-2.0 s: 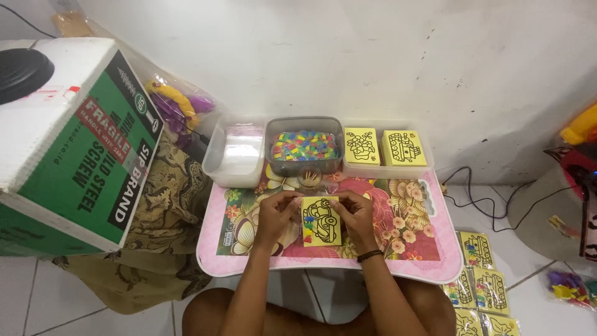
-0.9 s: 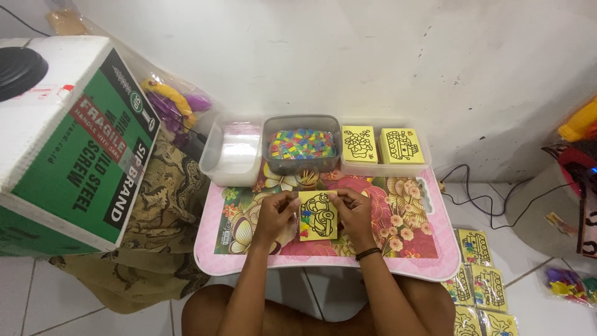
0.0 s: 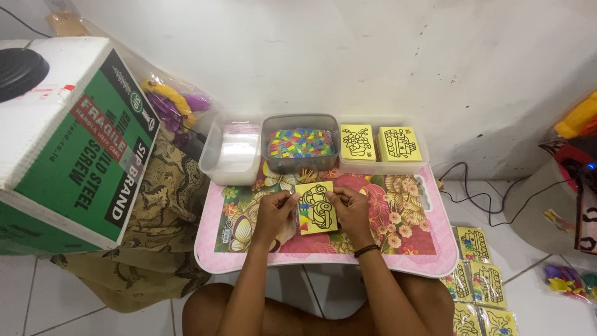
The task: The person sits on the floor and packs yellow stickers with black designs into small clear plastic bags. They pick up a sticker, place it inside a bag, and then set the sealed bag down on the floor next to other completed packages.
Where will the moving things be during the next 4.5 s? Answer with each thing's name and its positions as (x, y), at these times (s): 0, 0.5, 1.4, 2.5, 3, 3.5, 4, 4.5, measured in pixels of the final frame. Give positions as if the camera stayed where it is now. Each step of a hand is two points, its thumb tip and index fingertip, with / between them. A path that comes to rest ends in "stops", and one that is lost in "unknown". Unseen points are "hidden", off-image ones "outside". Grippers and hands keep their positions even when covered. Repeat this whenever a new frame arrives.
bagged yellow car sticker: (316, 207) (321, 203) (551, 242) outside outside stops
left hand: (297, 196)/(297, 210) (294, 191)/(297, 212) (293, 197)/(295, 208) (269, 190)/(268, 208) (270, 189)/(268, 206) (271, 190)/(273, 205) (273, 189)/(275, 204) (277, 191)/(279, 203)
right hand: (329, 192)/(328, 193) (336, 187)/(335, 188) (559, 237)/(551, 235) (507, 335)/(507, 335) outside outside outside (500, 291)/(512, 284)

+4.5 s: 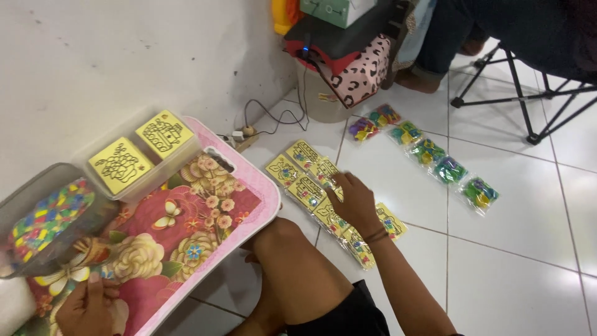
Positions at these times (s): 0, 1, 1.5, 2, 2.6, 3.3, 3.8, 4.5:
small clear plastic bag: hidden hidden hidden hidden outside outside (128, 229) (146, 236)
left hand: (91, 278)/(108, 284) (87, 276)/(114, 287) (9, 291)/(58, 287) outside (38, 276)/(11, 281) outside (91, 255)/(97, 239) (148, 260)/(149, 261)
right hand: (329, 190)/(332, 177) (99, 277)/(99, 270) (146, 211)/(169, 225) (146, 212)/(170, 220) (142, 210)/(166, 219) (145, 211)/(174, 221) (157, 191)/(148, 198) (143, 227)/(130, 209)

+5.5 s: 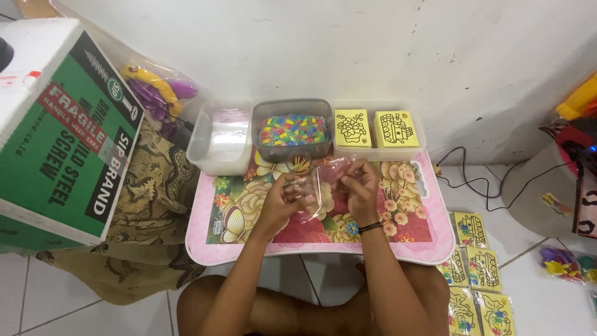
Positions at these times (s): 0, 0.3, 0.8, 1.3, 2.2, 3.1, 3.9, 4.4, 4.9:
yellow flower sticker: (352, 128) (352, 128) (352, 128) (352, 128) (348, 123) (359, 157) (366, 164) (358, 168) (343, 171)
small clear plastic bag: (322, 187) (316, 182) (316, 187) (325, 176) (311, 183) (307, 194) (308, 183) stops
left hand: (314, 200)/(301, 180) (293, 184)/(295, 180) (305, 190)/(300, 195) (297, 185)/(297, 188) (290, 186)/(295, 188) (293, 184)/(294, 191) (293, 185)/(295, 188) stops
right hand: (342, 175)/(351, 169) (341, 175)/(345, 174) (343, 172)/(345, 173) (363, 157)/(360, 157) (343, 138)/(364, 133) (371, 156)/(374, 153) (370, 174)/(402, 165) (357, 179)/(389, 164) (349, 181)/(373, 165)

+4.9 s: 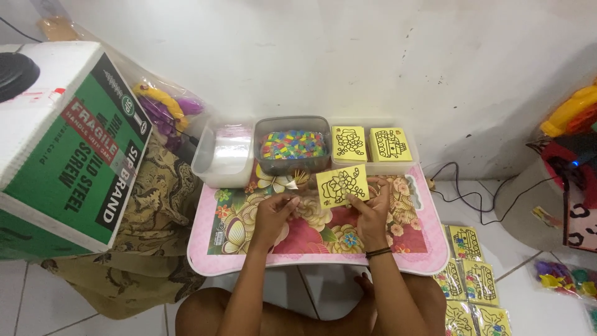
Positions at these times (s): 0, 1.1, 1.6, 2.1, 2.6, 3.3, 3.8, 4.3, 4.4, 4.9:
yellow flower sticker: (342, 186) (316, 196) (313, 199) (309, 201) (302, 206) (292, 202) (267, 187) (271, 187) stops
small clear plastic bag: (310, 193) (323, 196) (323, 196) (323, 198) (319, 204) (315, 201) (281, 174) (283, 173) stops
left hand: (297, 201)/(299, 199) (300, 201)/(301, 199) (298, 203)/(299, 195) (298, 205)/(298, 198) (302, 205)/(301, 206) (290, 201)/(290, 196) (266, 188)/(266, 186) stops
right hand: (349, 195)/(371, 180) (336, 196)/(341, 190) (333, 200)/(338, 193) (332, 202)/(335, 195) (325, 207)/(325, 201) (371, 181)/(346, 187) (300, 167)/(301, 167) (296, 163)/(295, 166) (302, 163)/(298, 162) (307, 155)/(306, 147)

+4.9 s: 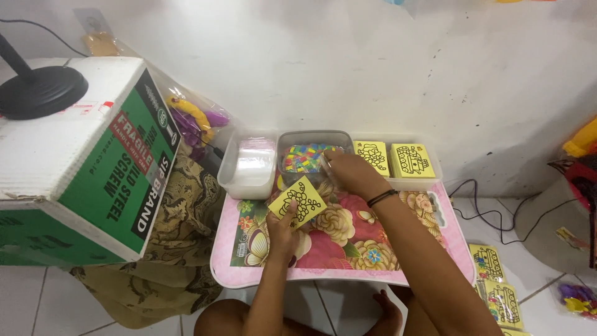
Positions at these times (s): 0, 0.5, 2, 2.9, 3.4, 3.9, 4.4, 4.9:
right hand: (331, 171)/(331, 163) (366, 186)/(363, 186) (360, 217)/(362, 215) (356, 215)/(359, 199) (356, 211)/(352, 203) (362, 206)/(362, 207) (357, 211)/(357, 210) (361, 210)/(357, 204)

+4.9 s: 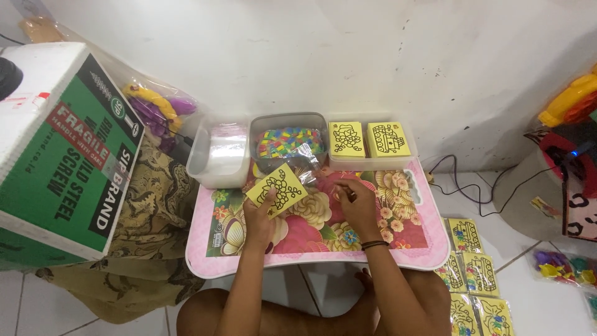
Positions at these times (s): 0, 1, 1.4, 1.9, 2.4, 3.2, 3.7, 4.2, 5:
yellow flower sticker: (277, 190) (279, 191) (289, 196) (291, 201) (298, 208) (295, 206) (295, 205) (295, 205) (302, 200)
small clear plastic bag: (294, 175) (295, 176) (309, 188) (312, 195) (321, 204) (318, 204) (318, 203) (314, 204) (309, 189)
left hand: (274, 190)/(271, 185) (275, 191)/(273, 185) (287, 196)/(284, 195) (291, 197)/(286, 199) (297, 204)/(294, 207) (296, 201)/(291, 205) (298, 203)/(293, 206) (296, 203)/(292, 205) (283, 195)/(287, 203)
right hand: (337, 189)/(333, 183) (341, 184)/(339, 181) (342, 185)/(339, 180) (333, 193)/(336, 187) (311, 203)/(312, 193) (318, 197)/(317, 193) (315, 197)/(318, 191) (310, 205)/(308, 202) (319, 195)/(349, 163)

